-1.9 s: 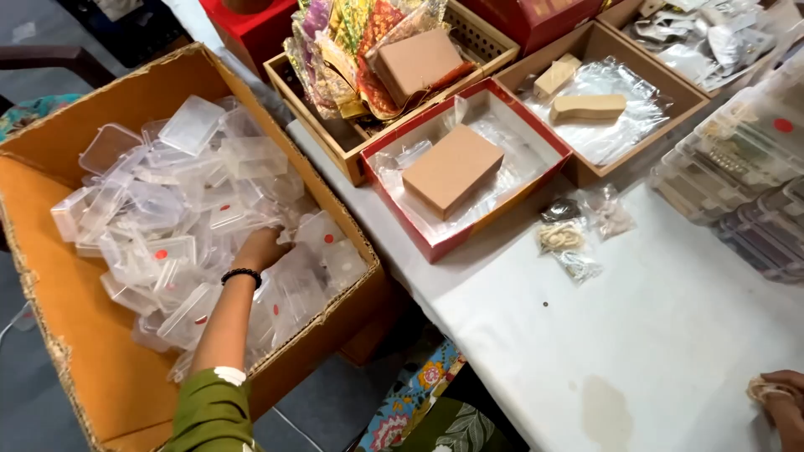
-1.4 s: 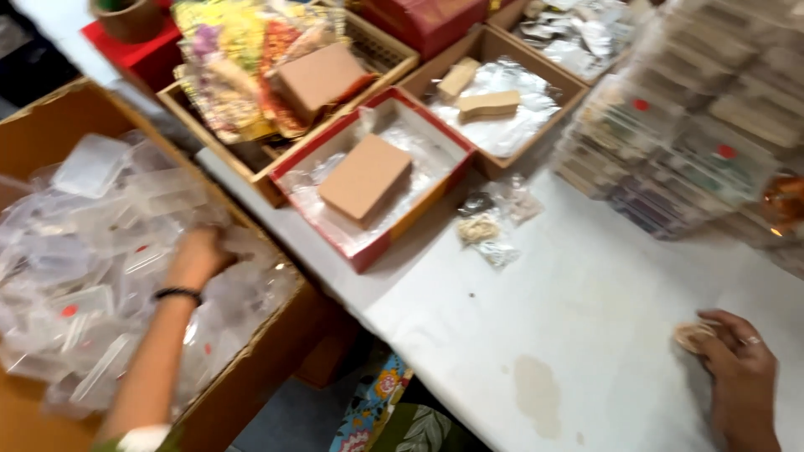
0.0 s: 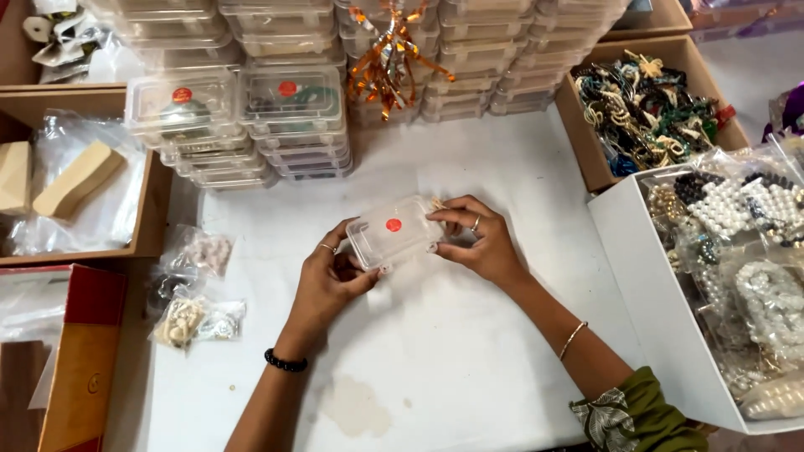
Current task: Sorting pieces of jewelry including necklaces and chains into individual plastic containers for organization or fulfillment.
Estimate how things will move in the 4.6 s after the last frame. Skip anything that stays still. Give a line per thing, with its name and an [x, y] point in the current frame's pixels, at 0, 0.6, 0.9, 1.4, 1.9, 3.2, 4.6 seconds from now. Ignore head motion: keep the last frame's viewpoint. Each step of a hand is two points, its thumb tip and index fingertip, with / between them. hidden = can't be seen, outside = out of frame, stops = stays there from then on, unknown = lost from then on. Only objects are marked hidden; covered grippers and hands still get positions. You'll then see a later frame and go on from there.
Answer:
clear plastic box with red sticker: [396, 234] [420, 258] [431, 266] [411, 249] [400, 253] [318, 239] [318, 239]
coiled peach bead necklace: [436, 205] [456, 199] [471, 197] [403, 265] [311, 278] stops
left hand: [378, 272]/[359, 220] [400, 298]/[378, 226] [419, 321]/[395, 228] [419, 314]/[383, 225] [377, 307]/[350, 222] [614, 102]/[631, 64] [731, 8]/outside
right hand: [434, 251]/[430, 220] [453, 228]/[452, 208] [468, 204]/[466, 192] [423, 277]/[403, 270] [443, 241]/[424, 222] [434, 225]/[439, 218] [427, 226]/[431, 216]

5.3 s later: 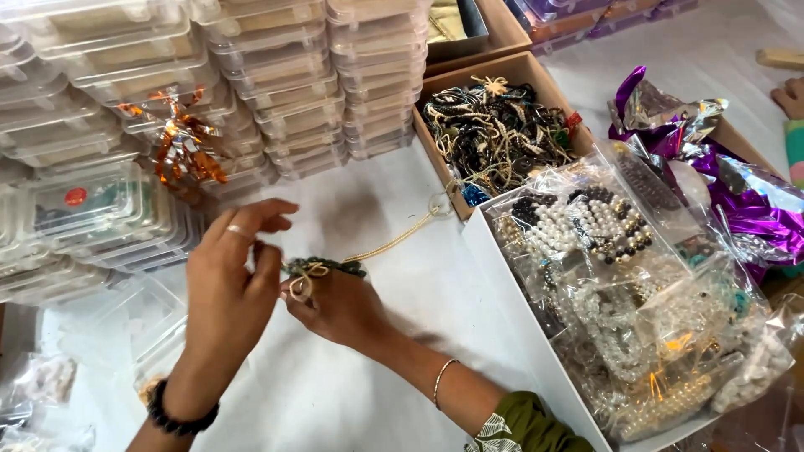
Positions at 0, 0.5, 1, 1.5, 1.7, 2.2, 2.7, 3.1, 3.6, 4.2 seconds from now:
cream bead necklace: [383, 246] [411, 224] [196, 349] [250, 386] [251, 365] [242, 346] [241, 350] [257, 352] [267, 347] [335, 288]
dark green bead necklace: [320, 266] [297, 254] [311, 258] [281, 298] [265, 300] [305, 296] [443, 107] hidden hidden hidden
left hand: [271, 245]/[288, 210] [369, 239]/[369, 236] [66, 390]/[97, 406] outside [249, 421]/[239, 392] [234, 364]/[240, 346] [237, 359]/[244, 341] [257, 361]/[261, 343] [265, 359]/[274, 340] [242, 367]/[251, 351]
right hand: [289, 298]/[292, 296] [291, 301]/[289, 286] [281, 303]/[278, 297] [333, 256]/[321, 255] [284, 322]/[267, 305] [321, 260]/[320, 260] [492, 21]/[487, 13] [460, 214]/[456, 180] [319, 317]/[291, 266] [417, 215]/[419, 204]

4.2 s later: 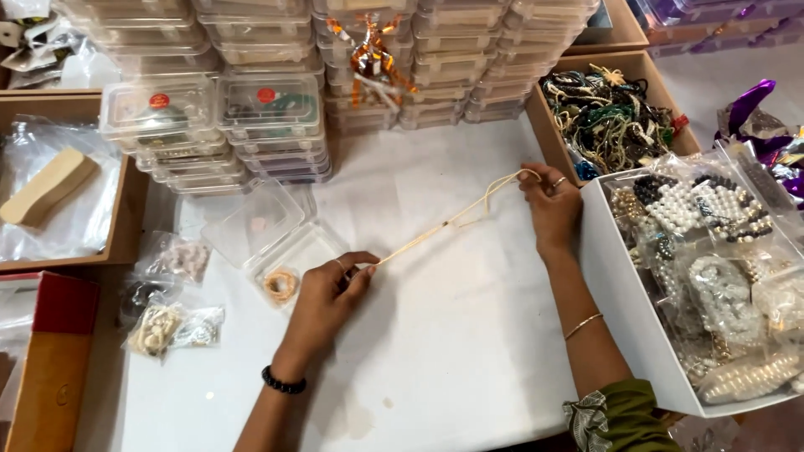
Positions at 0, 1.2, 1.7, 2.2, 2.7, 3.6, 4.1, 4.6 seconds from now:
cream bead necklace: [445, 223] [406, 234] [398, 270] [399, 263] [404, 248] [427, 218] [451, 215] [449, 221]
left hand: [369, 271]/[373, 261] [396, 316]/[393, 298] outside unknown
right hand: [523, 175]/[524, 166] [422, 232]/[423, 228] [416, 233]/[417, 230] [418, 230]/[420, 225] [414, 233]/[417, 228] [447, 165]/[445, 145] [483, 156]/[474, 137] [481, 169]/[480, 150]

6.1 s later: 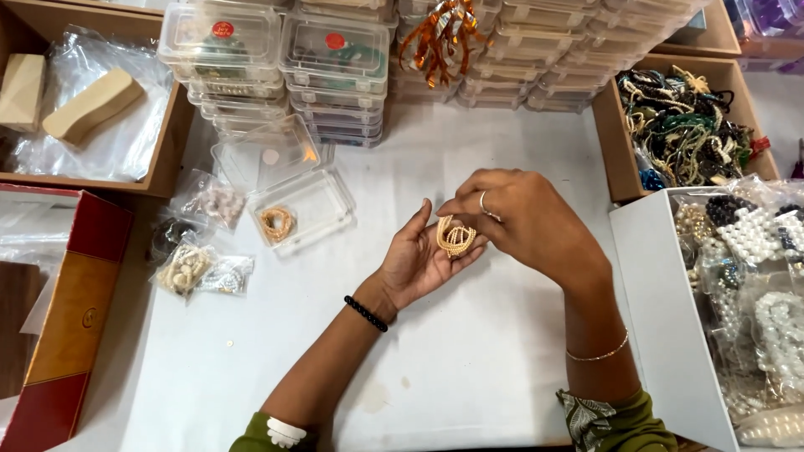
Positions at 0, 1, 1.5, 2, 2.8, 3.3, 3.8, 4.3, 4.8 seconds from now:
left hand: [426, 198]/[475, 214] [408, 194]/[470, 204] [402, 189]/[463, 196] [401, 190]/[462, 198] [401, 189]/[465, 198] [402, 189]/[465, 201] [440, 226]/[464, 208] stops
right hand: [458, 225]/[442, 210] [474, 210]/[468, 199] [466, 226]/[457, 216] [459, 231]/[449, 222] [447, 227]/[434, 218] [450, 225]/[443, 217] stops

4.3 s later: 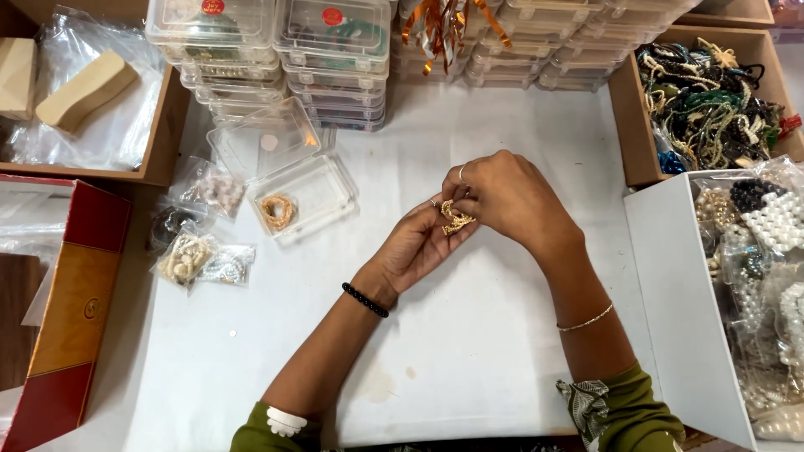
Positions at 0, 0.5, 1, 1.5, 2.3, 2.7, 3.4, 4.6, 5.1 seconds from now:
clear plastic box with red sticker: [294, 185] [294, 185] [294, 185] [294, 185] [294, 185] [294, 185] [324, 203] [410, 250] [410, 250]
cream bead necklace: [455, 217] [449, 215] [343, 177] [335, 181] [326, 185] [429, 249] stops
left hand: [452, 209]/[471, 192] [450, 206]/[469, 191] [331, 163]/[358, 145] [317, 176]/[324, 174] [314, 181]/[316, 175] [264, 152]/[275, 134] [331, 233]/[240, 164] [379, 292]/[388, 238] [379, 293]/[388, 239]
right hand: [457, 208]/[450, 195] [456, 205]/[447, 195] [501, 191]/[491, 160] [490, 208]/[478, 173] [487, 215]/[475, 172] [488, 216]/[476, 170] [454, 249]/[449, 205] [454, 266]/[441, 215] [457, 270]/[440, 215]

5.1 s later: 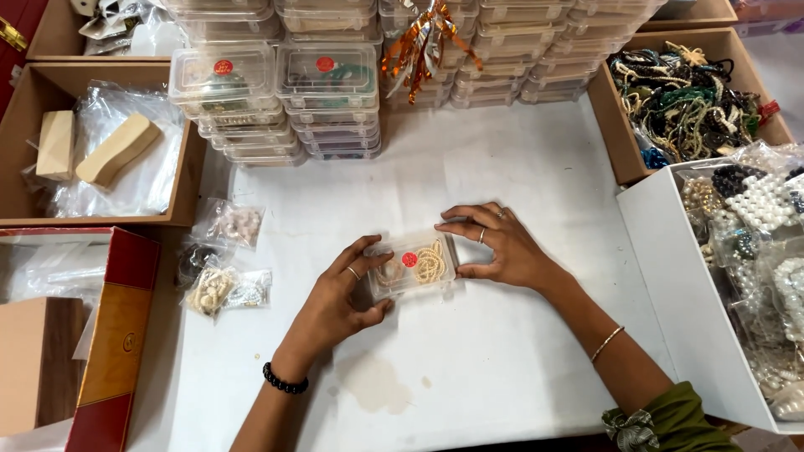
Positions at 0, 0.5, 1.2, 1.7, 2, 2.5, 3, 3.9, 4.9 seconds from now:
clear plastic box with red sticker: [411, 265] [412, 266] [414, 266] [413, 264] [439, 214] [430, 129] [409, 123] stops
left hand: [387, 308]/[390, 257] [387, 306]/[389, 258] [386, 305]/[388, 257] [388, 305]/[386, 248] [397, 298]/[375, 226] [400, 294]/[387, 236] [400, 278]/[402, 256] [626, 95]/[610, 103] [622, 83]/[602, 105]
right hand: [460, 280]/[437, 230] [438, 309]/[435, 230] [438, 304]/[437, 231] [437, 301]/[436, 231] [450, 248]/[455, 196] [438, 159]/[447, 118] [426, 219]/[423, 200] [438, 222]/[436, 201] [434, 220]/[428, 199]

